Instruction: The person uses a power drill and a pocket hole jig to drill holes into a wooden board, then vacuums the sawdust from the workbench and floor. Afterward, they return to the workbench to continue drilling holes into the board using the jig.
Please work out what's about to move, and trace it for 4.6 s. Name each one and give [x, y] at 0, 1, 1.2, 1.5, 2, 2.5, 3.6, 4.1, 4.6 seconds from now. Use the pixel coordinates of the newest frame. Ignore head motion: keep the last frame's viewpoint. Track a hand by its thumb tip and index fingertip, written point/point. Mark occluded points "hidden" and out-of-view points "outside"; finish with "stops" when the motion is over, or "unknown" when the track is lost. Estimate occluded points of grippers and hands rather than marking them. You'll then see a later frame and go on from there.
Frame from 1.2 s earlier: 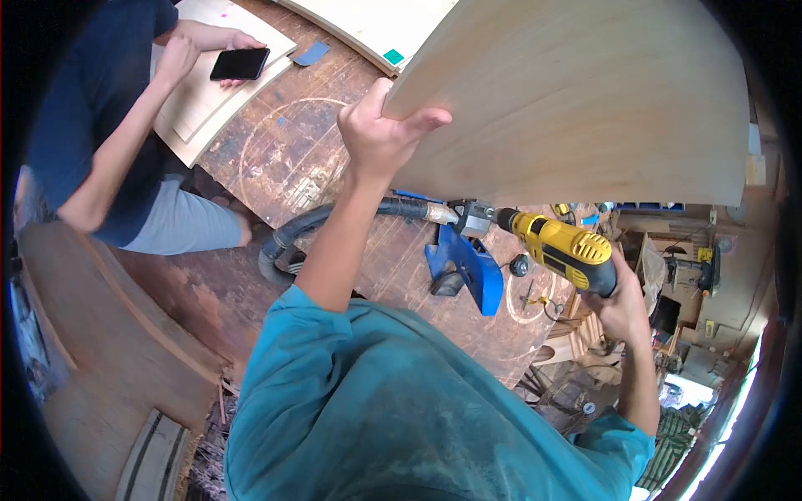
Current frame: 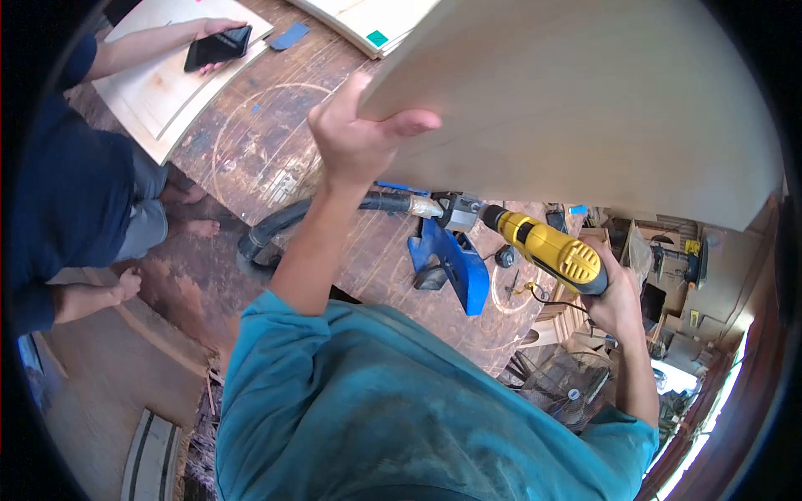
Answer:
yellow corded power drill: [551, 250] [540, 245] [539, 241] [568, 247] [591, 350] [492, 328] [501, 327] stops
large plywood board: [570, 113] [591, 112] [579, 131] [557, 131] [508, 83] [528, 86] [512, 91] [557, 97] [592, 115]
left hand: [446, 126]/[387, 93] [441, 125]/[393, 94] [447, 119]/[394, 88] [454, 112]/[397, 72] [424, 108]/[369, 92] [451, 127]/[409, 98] [444, 125]/[399, 104] [433, 117]/[377, 111] [444, 130]/[386, 87]
right hand: [587, 283]/[585, 239] [578, 278]/[575, 236] [582, 275]/[577, 232] [616, 285]/[608, 243] [589, 391]/[599, 367] [496, 359]/[492, 345] [461, 290]/[460, 281] [461, 304]/[454, 292] [503, 278]/[501, 260]

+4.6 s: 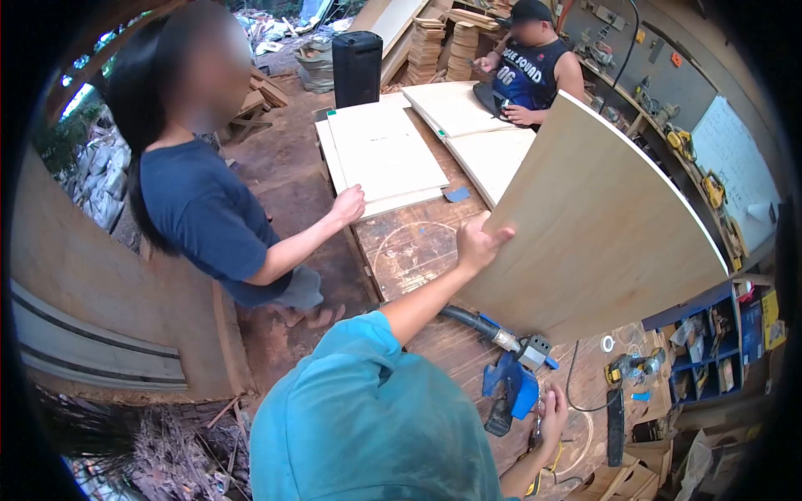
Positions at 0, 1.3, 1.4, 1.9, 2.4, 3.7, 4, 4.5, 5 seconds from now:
large plywood board: [589, 232] [597, 225] [599, 223] [586, 218] [596, 257] [603, 257] stops
blue pocket hole jig: [516, 380] [516, 374] [516, 373] [497, 363] [497, 365] [491, 369] stops
left hand: [515, 229]/[501, 219] [512, 221]/[504, 214] [511, 219]/[502, 216] [497, 212]/[489, 222] [525, 235]/[510, 233] [535, 240]/[524, 242] [535, 240]/[525, 235] [538, 242]/[527, 236] [538, 243]/[522, 248]
right hand: [547, 392]/[550, 383] [517, 388]/[532, 370] [516, 388]/[531, 370] [492, 379]/[511, 361] [492, 378]/[513, 361] [494, 407]/[503, 396] [484, 402]/[490, 394] [481, 405]/[488, 394] [473, 407]/[480, 395]

